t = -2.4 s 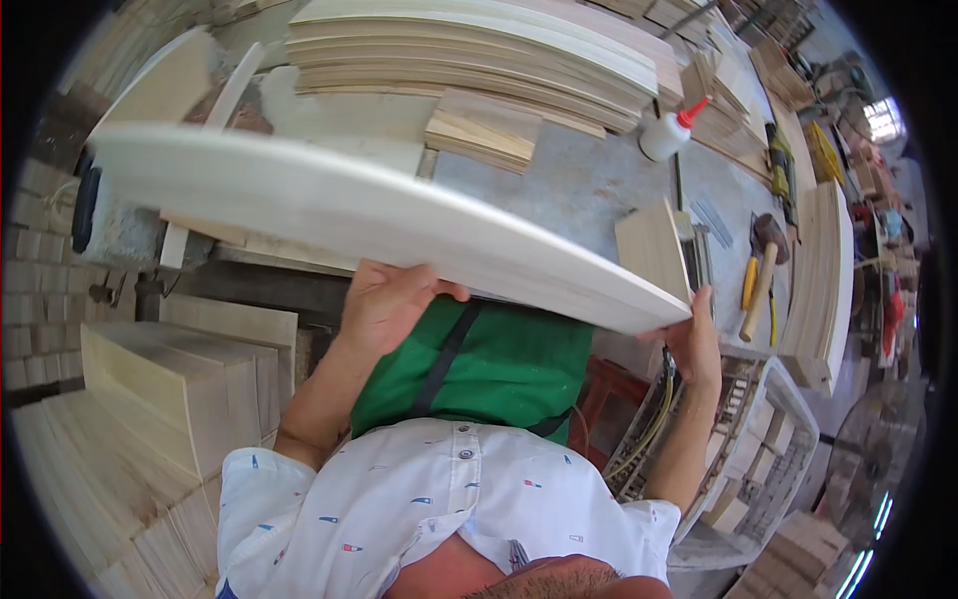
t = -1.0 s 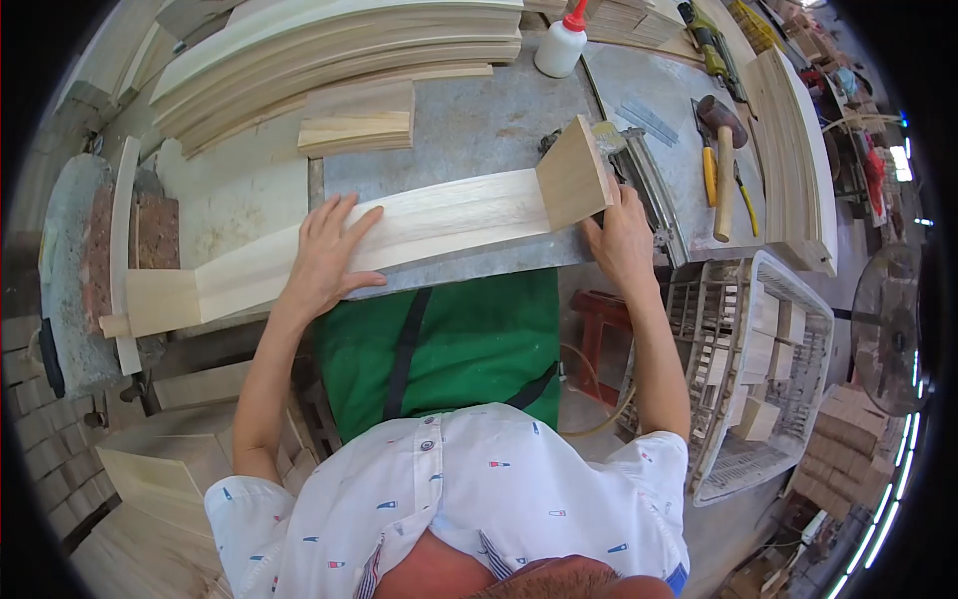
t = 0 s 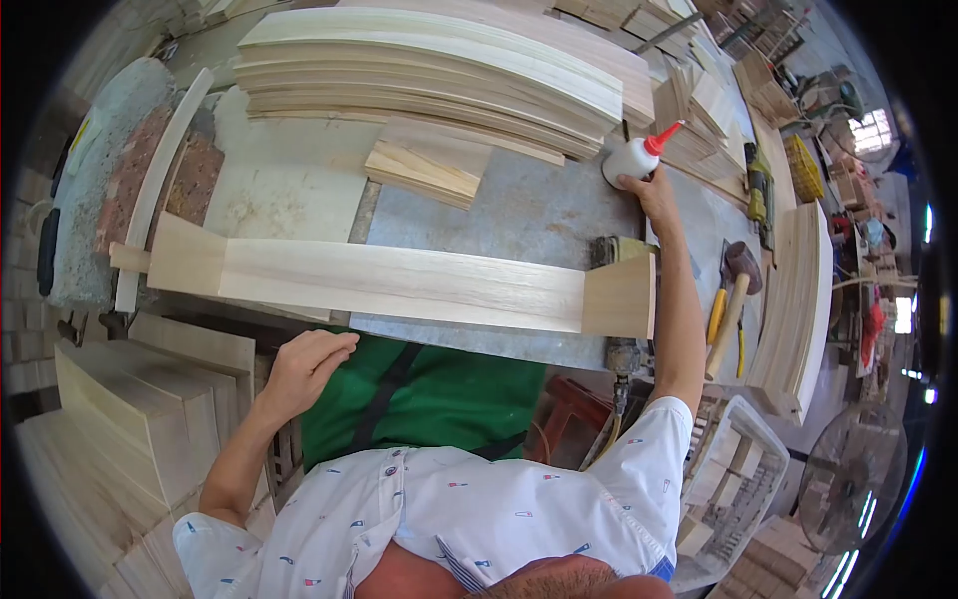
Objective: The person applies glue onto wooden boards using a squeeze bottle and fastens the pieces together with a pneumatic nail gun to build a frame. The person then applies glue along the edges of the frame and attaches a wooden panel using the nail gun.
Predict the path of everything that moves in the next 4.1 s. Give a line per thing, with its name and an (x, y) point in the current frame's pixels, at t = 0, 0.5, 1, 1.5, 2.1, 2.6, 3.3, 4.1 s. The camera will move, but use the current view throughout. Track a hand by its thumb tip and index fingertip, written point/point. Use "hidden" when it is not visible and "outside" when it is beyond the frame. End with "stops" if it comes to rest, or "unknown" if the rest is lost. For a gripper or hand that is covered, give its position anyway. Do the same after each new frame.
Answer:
wooden frame with two upright ends: (404, 283) (404, 283) (404, 283) (404, 283) (387, 254) (380, 249) (388, 249) (404, 250)
white glue bottle with red nozzle: (633, 160) (633, 184) (730, 188) (267, 298) (128, 244) (114, 244) (115, 235) (142, 163)
left hand: (348, 351)/(353, 335) (429, 380)/(441, 369) (418, 361)/(426, 342) (293, 323)/(291, 251) (182, 290)/(156, 272) (179, 288)/(170, 277) (179, 287)/(166, 272) (186, 286)/(179, 278)
right hand: (619, 176)/(637, 156) (633, 196)/(638, 187) (744, 216)/(729, 187) (341, 312)/(351, 233) (139, 235)/(169, 156) (125, 234)/(142, 164) (123, 231)/(142, 149) (146, 147)/(178, 88)

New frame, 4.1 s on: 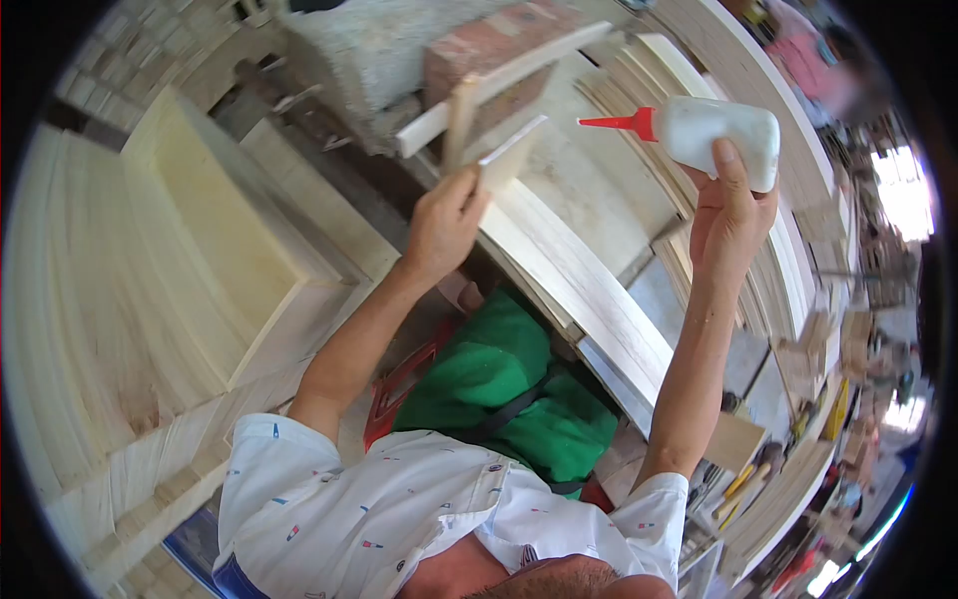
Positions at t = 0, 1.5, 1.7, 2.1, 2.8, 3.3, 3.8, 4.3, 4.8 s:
wooden frame with two upright ends: (591, 292) (576, 303) (576, 302) (578, 299) (567, 302) (567, 302) (567, 302) (594, 302) (602, 271)
white glue bottle with red nozzle: (708, 139) (799, 497) (797, 505) (786, 522) (796, 537) (775, 386) (771, 360) stops
left hand: (484, 193)/(477, 176) (701, 460)/(747, 415) (702, 459)/(746, 415) (701, 458)/(746, 415) (699, 455)/(740, 419) (572, 414)/(592, 392) (570, 361)/(582, 344) (522, 230)/(528, 212) (512, 184)/(519, 166)
right hand: (724, 139)/(740, 120) (799, 495)/(804, 491) (796, 503)/(803, 500) (784, 521)/(792, 521) (797, 546)/(802, 538) (770, 387)/(776, 375) (788, 386)/(792, 369) (707, 458)/(711, 449) (713, 424)/(711, 420)

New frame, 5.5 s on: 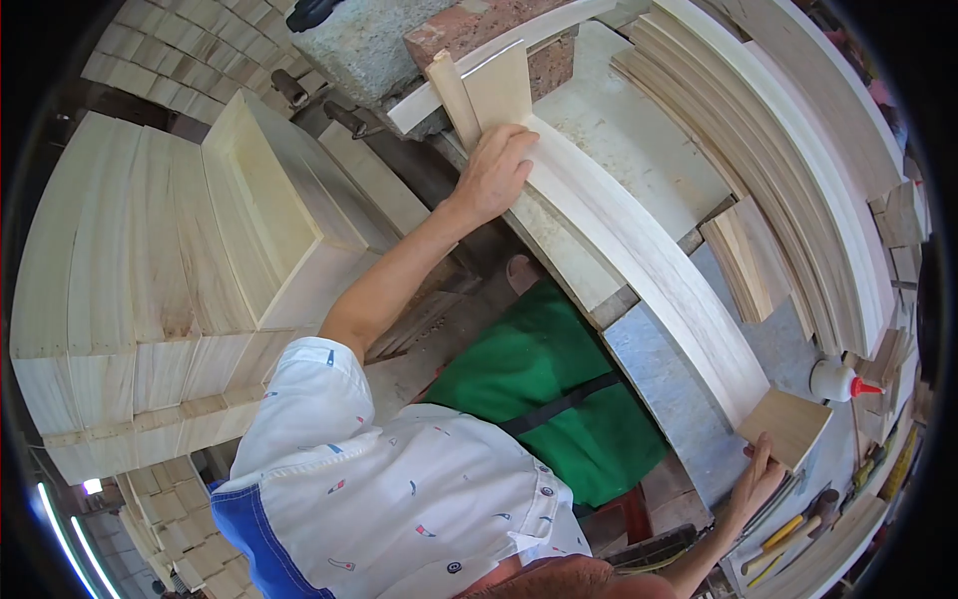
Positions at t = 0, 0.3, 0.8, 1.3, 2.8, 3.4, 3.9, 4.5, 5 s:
wooden frame with two upright ends: (651, 258) (655, 262) (654, 263) (636, 268) (652, 266) (659, 275) (659, 278) (663, 282) (640, 294)
long pale wooden board: (816, 150) (816, 150) (816, 150) (816, 150) (648, 153) (650, 158) (649, 159) (637, 154) (695, 244)
left hand: (526, 160)/(534, 137) (555, 122)/(560, 110) (532, 127)/(530, 118) (550, 108)/(563, 105) (526, 133)/(533, 131) (528, 129)/(536, 117) (530, 127)/(538, 116) (527, 109)/(556, 123) (518, 101)/(538, 109)
right hand: (768, 436)/(765, 434) (772, 428)/(766, 430) (765, 432)/(767, 430) (860, 356)/(869, 332) (727, 342)/(754, 256) (723, 351)/(743, 256) (722, 350)/(739, 253) (714, 348)/(727, 252) (862, 462)/(878, 447)

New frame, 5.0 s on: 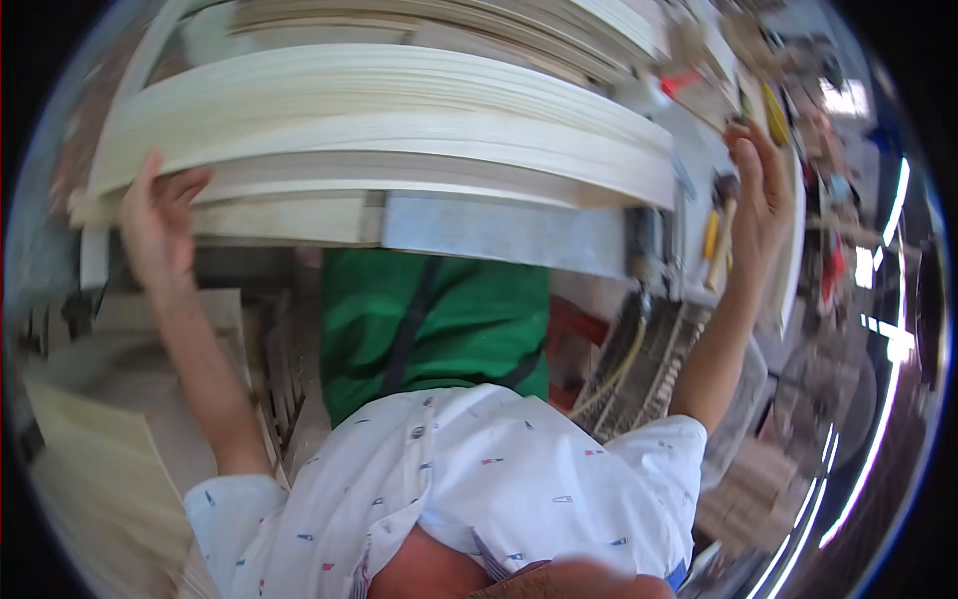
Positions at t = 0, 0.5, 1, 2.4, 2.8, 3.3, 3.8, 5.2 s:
wooden frame with two upright ends: (404, 177) (302, 168) (266, 167) (237, 211) (245, 211) (235, 207) (220, 210) (338, 173)
long pale wooden board: (397, 102) (295, 101) (259, 100) (264, 137) (274, 133) (258, 132) (233, 129) (347, 94)
pneumatic nail gun: (647, 240) (639, 267) (697, 210) hidden hidden hidden hidden (780, 14)
left hand: (148, 161)/(169, 146) (147, 152)/(181, 142) (144, 158)/(179, 145) (149, 162)/(186, 155) (149, 165)/(186, 160) (141, 163)/(186, 172) (131, 166)/(181, 171) (152, 160)/(184, 160)
right hand: (734, 142)/(740, 119) (632, 209)/(651, 191) (676, 210)/(688, 205) unknown

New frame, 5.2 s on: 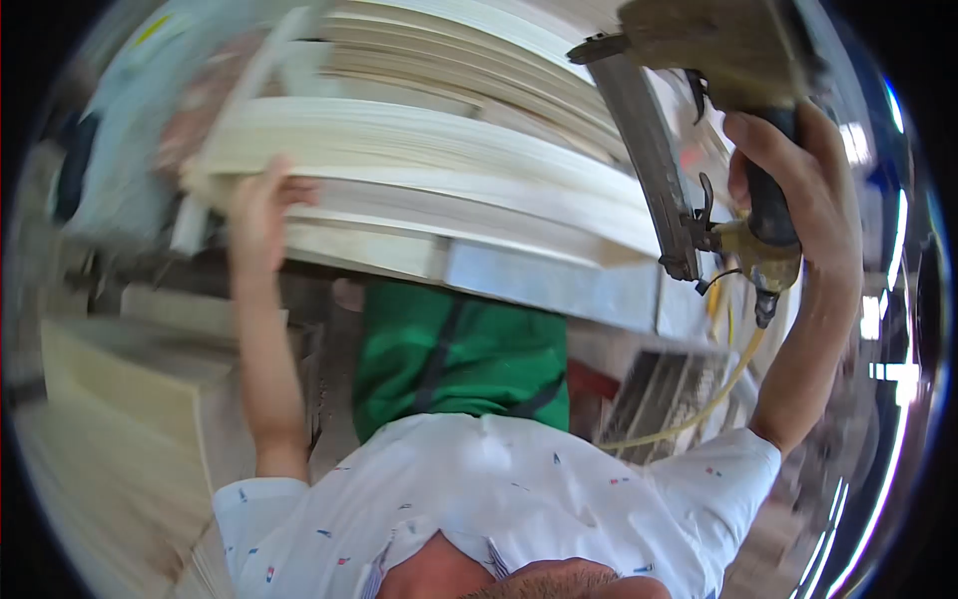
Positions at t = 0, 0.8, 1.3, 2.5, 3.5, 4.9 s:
wooden frame with two upright ends: (434, 213) (613, 262) (624, 263) (597, 250) (601, 252) (575, 245)
long pale wooden board: (442, 153) (609, 199) (636, 201) (598, 185) (596, 182) (518, 169)
pneumatic nail gun: (718, 127) (693, 280) (690, 282) (690, 282) (690, 282) (746, 285)
left hand: (278, 159)/(303, 170) (668, 273)/(699, 222) (668, 263)/(690, 220) (659, 252)/(677, 225) stops
right hand: (734, 121)/(738, 126) (699, 277)/(689, 282) (659, 270)/(678, 253) (648, 254)/(665, 231) (666, 267)/(676, 243) (746, 295)/(744, 292)

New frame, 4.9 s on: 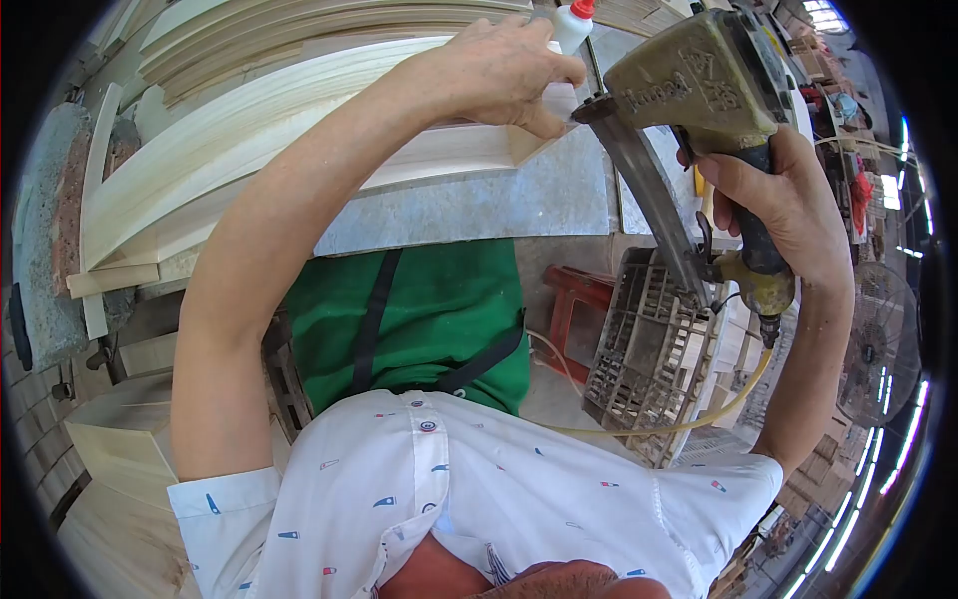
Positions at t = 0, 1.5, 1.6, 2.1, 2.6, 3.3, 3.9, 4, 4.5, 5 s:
wooden frame with two upright ends: (412, 162) (525, 123) (523, 123) (506, 128) (503, 129) (414, 151) (399, 159) stops
long pale wooden board: (284, 117) (499, 70) (499, 70) (484, 82) (480, 81) (388, 101) (349, 111) stops
pneumatic nail gun: (704, 142) (643, 180) (642, 180) (642, 180) (641, 181) (670, 161) (669, 8) (664, 9) (656, 5) (672, 31)
left hand: (558, 133)/(572, 83) (568, 65)/(563, 50) (566, 58)/(561, 50) (556, 49)/(549, 43) (557, 48)/(548, 43) (547, 49)/(541, 43) (548, 49)/(515, 40) stops
right hand: (704, 162)/(708, 157) (655, 193)/(652, 176) (653, 192)/(651, 172) (652, 193)/(650, 173) (649, 193)/(648, 172) (674, 177)/(679, 188) (689, 35)/(690, 40) (686, 35)/(686, 40) (683, 33)/(683, 37) (703, 66)/(705, 73)

